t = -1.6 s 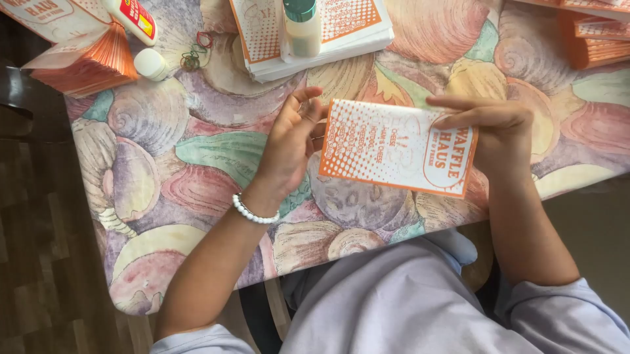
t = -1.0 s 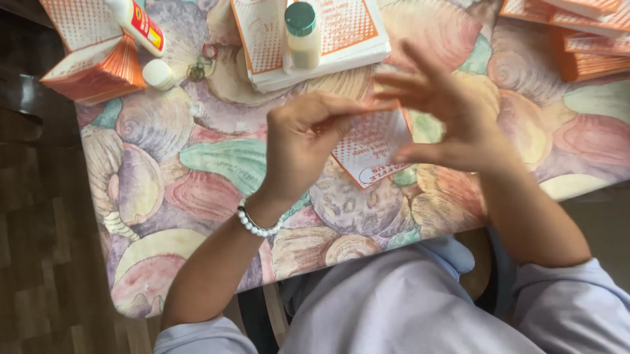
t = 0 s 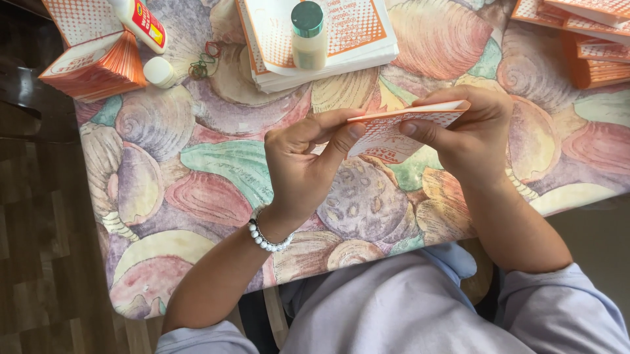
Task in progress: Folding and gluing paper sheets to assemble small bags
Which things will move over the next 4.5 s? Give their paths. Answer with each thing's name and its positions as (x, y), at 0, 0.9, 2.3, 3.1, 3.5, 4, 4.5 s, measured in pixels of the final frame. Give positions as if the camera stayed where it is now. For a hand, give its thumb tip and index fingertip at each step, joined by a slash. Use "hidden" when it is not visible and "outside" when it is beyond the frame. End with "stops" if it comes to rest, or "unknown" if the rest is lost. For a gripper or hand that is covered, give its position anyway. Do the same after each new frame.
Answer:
folded orange and white paper bag: (399, 130) (370, 131) (382, 151) (379, 142) stops
left hand: (360, 127)/(358, 116) (353, 127)/(354, 120) (340, 102)/(341, 96) (345, 175)/(348, 145) (344, 178)/(348, 144) (344, 183)/(347, 143) (342, 183)/(345, 138)
right hand: (401, 126)/(419, 109) (400, 134)/(427, 121) (392, 86)/(438, 11) (365, 180)/(365, 178) (376, 179)/(367, 181) (388, 175)/(381, 177) (415, 173)/(407, 167)

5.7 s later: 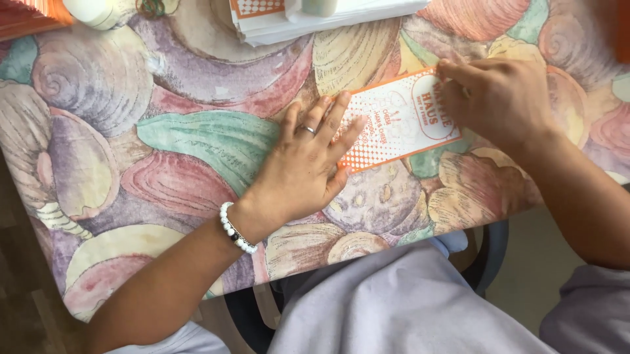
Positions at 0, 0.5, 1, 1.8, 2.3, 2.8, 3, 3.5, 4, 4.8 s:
folded orange and white paper bag: (396, 119) (392, 115) (385, 114) (396, 132) (587, 0) outside outside stops
small bottle with green cap: (318, 6) (318, 6) (318, 6) (318, 6) (318, 6) (318, 6) (318, 6) outside stops
left hand: (349, 168)/(364, 119) (353, 169)/(366, 119) (355, 170)/(355, 114) (383, 113)/(373, 101) (475, 59)/(453, 73) (281, 30)/outside (277, 34)/outside (276, 36)/outside (267, 26)/(262, 3) (258, 1)/outside
right hand: (450, 68)/(440, 82) (421, 167)/(409, 152) (381, 131)/(373, 93) (448, 116)/(456, 76) outside outside (402, 2)/outside outside outside (278, 0)/outside

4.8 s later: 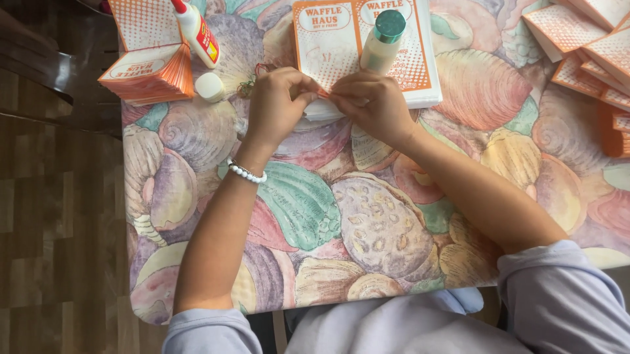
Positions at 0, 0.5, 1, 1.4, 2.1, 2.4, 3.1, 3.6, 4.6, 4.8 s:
small bottle with green cap: (383, 42) (383, 42) (383, 42) (384, 43) (346, 81) (351, 83) (365, 89) stops
unfolded printed Waffle Haus sheets: (359, 47) (359, 48) (361, 48) (355, 41) (373, 38) (394, 75) (395, 137) (387, 140) (381, 150) (389, 156)
left hand: (317, 95)/(318, 92) (318, 88)/(317, 76) (326, 82)/(315, 72) (316, 72)/(301, 80) (305, 45)/(312, 38) (311, 72)/(287, 83) (342, 145)/(338, 136) (316, 150)/(324, 136) (318, 142)/(319, 125) (328, 146)/(329, 138)
right hand: (331, 97)/(330, 94) (335, 92)/(333, 90) (336, 86)/(337, 86) (371, 58)/(434, 1) (345, 106)/(386, 46) (462, 75)/outside (425, 149)/(439, 129) (418, 150)/(430, 133) (418, 154)/(433, 135) (431, 151)/(439, 129)

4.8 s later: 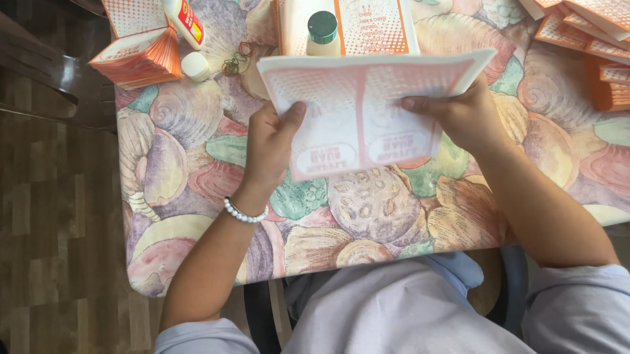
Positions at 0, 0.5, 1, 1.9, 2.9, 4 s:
unfolded printed Waffle Haus sheets: (364, 113) (359, 91) (361, 90) (362, 85) (355, 94) (354, 75)
left hand: (303, 104)/(306, 100) (296, 109)/(296, 91) (301, 97)/(288, 67) (300, 100)/(309, 92) (297, 97)/(298, 85) (292, 99)/(290, 79)
right hand: (405, 105)/(413, 84) (398, 102)/(407, 84) (406, 103)/(412, 82) (408, 98)/(417, 78) (405, 100)/(408, 89) (402, 90)/(401, 82)

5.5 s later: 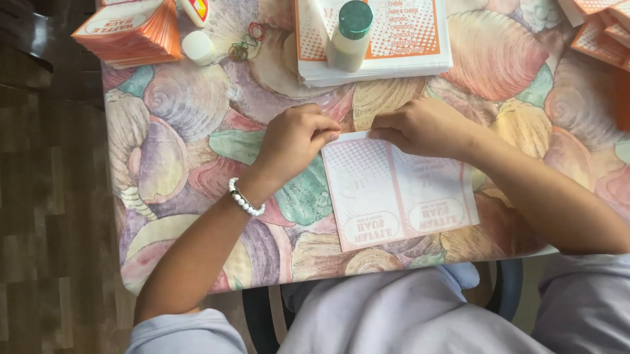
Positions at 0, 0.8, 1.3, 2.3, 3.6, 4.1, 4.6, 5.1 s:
left hand: (335, 134)/(339, 130) (335, 138)/(341, 134) (331, 135)/(332, 136) (330, 139)/(333, 135) (329, 139)/(332, 136) (331, 141)/(334, 143) (324, 139)/(317, 159) (338, 146)/(324, 151)
right hand: (376, 132)/(368, 124) (387, 128)/(373, 131) (385, 126)/(373, 129) (396, 125)/(377, 129) (398, 125)/(380, 129) (398, 140)/(370, 134) (393, 148)/(368, 140) (396, 143)/(354, 137)

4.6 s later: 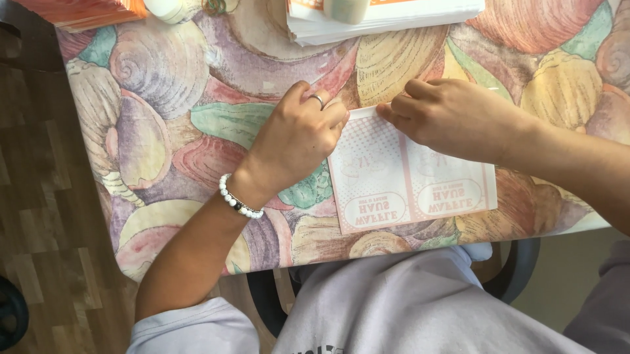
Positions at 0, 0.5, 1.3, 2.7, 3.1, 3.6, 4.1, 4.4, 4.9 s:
left hand: (329, 108)/(322, 132) (347, 116)/(330, 122) (351, 139)/(367, 105) (359, 134)/(397, 101) (378, 130)/(393, 98) (376, 127)/(412, 92) (373, 135)/(401, 96) (380, 129)/(401, 98) (353, 133)/(375, 98)
right hand: (412, 115)/(381, 106) (416, 109)/(366, 103) (466, 95)/(439, 94) (463, 98)/(414, 92) (488, 95)/(446, 84) (471, 97)/(444, 86) (470, 93)/(465, 90) (512, 95)/(485, 85) (462, 113)/(440, 101)

